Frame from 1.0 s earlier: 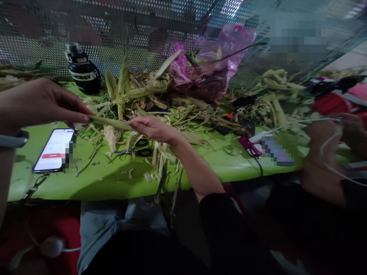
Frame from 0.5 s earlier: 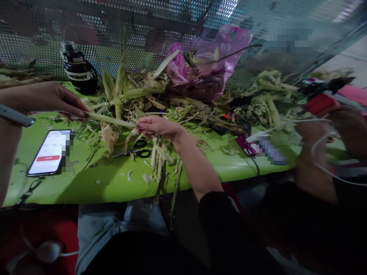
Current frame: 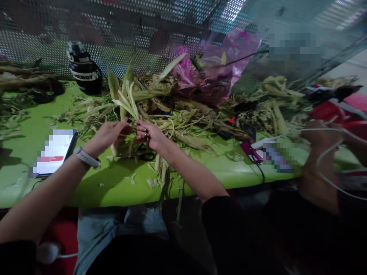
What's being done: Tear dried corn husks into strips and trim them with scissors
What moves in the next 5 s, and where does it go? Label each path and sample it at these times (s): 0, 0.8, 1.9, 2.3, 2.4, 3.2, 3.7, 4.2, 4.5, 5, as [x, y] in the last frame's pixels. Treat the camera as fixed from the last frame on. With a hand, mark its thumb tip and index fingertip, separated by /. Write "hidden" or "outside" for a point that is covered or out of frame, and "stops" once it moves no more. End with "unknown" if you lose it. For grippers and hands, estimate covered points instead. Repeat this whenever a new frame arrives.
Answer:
pale green corn husk bundle with a dark stem: [131, 112] [119, 120] [88, 104] [94, 106] [94, 105] [105, 113] [120, 119] [116, 119] [117, 119] [113, 116]
left hand: [127, 117]/[129, 127] [127, 127]/[133, 129] [93, 102]/[97, 111] [98, 107]/[102, 115] [99, 107]/[102, 115] [110, 114]/[112, 121] [125, 123]/[127, 127] [121, 122]/[122, 128] [122, 123]/[123, 128] [118, 119]/[119, 125]
right hand: [138, 122]/[139, 124] [125, 133]/[129, 138] [133, 127]/[137, 127] [134, 120]/[136, 125] [139, 119]/[142, 124] [140, 118]/[146, 121] [130, 129]/[137, 130] [143, 110]/[143, 114] [140, 115]/[138, 117] [142, 114]/[141, 113]

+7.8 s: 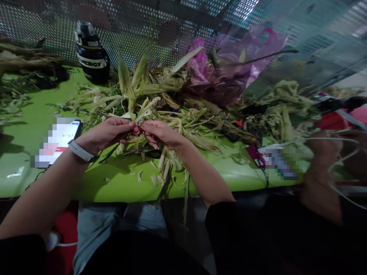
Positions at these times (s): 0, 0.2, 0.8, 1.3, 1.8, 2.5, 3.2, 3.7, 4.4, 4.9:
pale green corn husk bundle with a dark stem: [138, 122] [141, 127] [148, 122] [145, 123] [131, 121] [138, 122] hidden hidden [162, 111] [162, 144]
left hand: [138, 128]/[138, 133] [143, 132]/[142, 139] [143, 129]/[137, 138] [139, 131]/[135, 136] [134, 124]/[135, 126] [142, 132]/[140, 138] unknown
right hand: [139, 124]/[138, 133] [139, 119]/[144, 132] [140, 119]/[148, 128] [141, 121]/[145, 128] [138, 128]/[137, 121] [144, 124]/[143, 121] [205, 101]/[197, 105] [322, 55]/[316, 70] [165, 130]/[162, 122] [194, 113]/[192, 112]

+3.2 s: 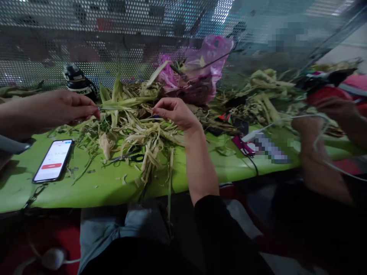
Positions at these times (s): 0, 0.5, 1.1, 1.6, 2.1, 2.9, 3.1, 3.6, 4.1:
pale green corn husk bundle with a dark stem: hidden hidden [127, 123] [129, 149] [126, 107] [138, 149] [142, 163] [118, 137] [123, 138]
right hand: [152, 111]/[154, 114] [220, 66]/[228, 74] [128, 137]/[131, 131] [142, 121]/[146, 121] unknown

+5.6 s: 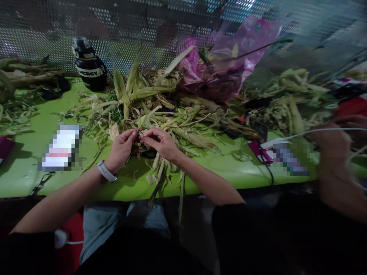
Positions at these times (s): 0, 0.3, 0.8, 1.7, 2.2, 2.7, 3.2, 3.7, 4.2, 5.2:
pale green corn husk bundle with a dark stem: [139, 131] [144, 135] [146, 138] [146, 136] [144, 140] [145, 143] [144, 146] stops
left hand: [141, 131]/[141, 134] [142, 137]/[143, 131] [150, 145]/[150, 145] [150, 153]/[155, 152] [148, 144]/[144, 145] [149, 152]/[149, 152] [147, 146]/[145, 153] [147, 148]/[146, 155] [144, 149]/[145, 150] [144, 151]/[146, 147]
right hand: [143, 137]/[145, 141] [145, 136]/[148, 141] [149, 135]/[152, 139] [155, 122]/[157, 129] [155, 125]/[158, 130] [151, 121]/[154, 128] [148, 148]/[153, 152] [146, 152]/[148, 153] [148, 155]/[148, 157] [148, 151]/[148, 152]

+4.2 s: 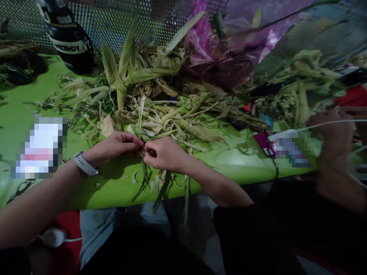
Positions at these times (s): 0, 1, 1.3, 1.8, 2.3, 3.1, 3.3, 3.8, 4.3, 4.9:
pale green corn husk bundle with a dark stem: [142, 148] [142, 146] [141, 147] [139, 145] [138, 142] stops
left hand: [142, 148]/[143, 148] [143, 151]/[144, 144] [143, 152]/[143, 144] [132, 149]/[140, 142] unknown
right hand: [147, 154]/[147, 156] [148, 150]/[147, 150] [148, 156]/[141, 156] [147, 151]/[143, 151] [143, 147]/[137, 143] [143, 144]/[141, 142] [142, 144]/[141, 143] [143, 144]/[141, 142] [143, 147]/[140, 143] [143, 146]/[139, 140]

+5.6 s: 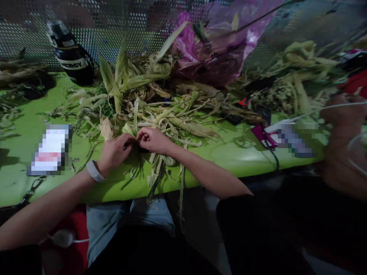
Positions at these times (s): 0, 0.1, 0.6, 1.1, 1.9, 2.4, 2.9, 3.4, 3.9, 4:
left hand: [131, 144]/[134, 141] [131, 144]/[134, 141] [131, 144]/[134, 141] [131, 144]/[134, 141] [133, 144]/[134, 139] [133, 144]/[133, 135] [133, 145]/[133, 134] [132, 140]/[131, 132] [127, 130]/[128, 127] [130, 134]/[133, 127]
right hand: [140, 144]/[138, 141] [140, 144]/[138, 142] [140, 145]/[138, 143] [140, 146]/[139, 141] [140, 140]/[139, 139] [135, 143]/[139, 137] [136, 143]/[136, 140] [144, 136]/[148, 136] [136, 130]/[143, 133] [137, 131]/[143, 133]

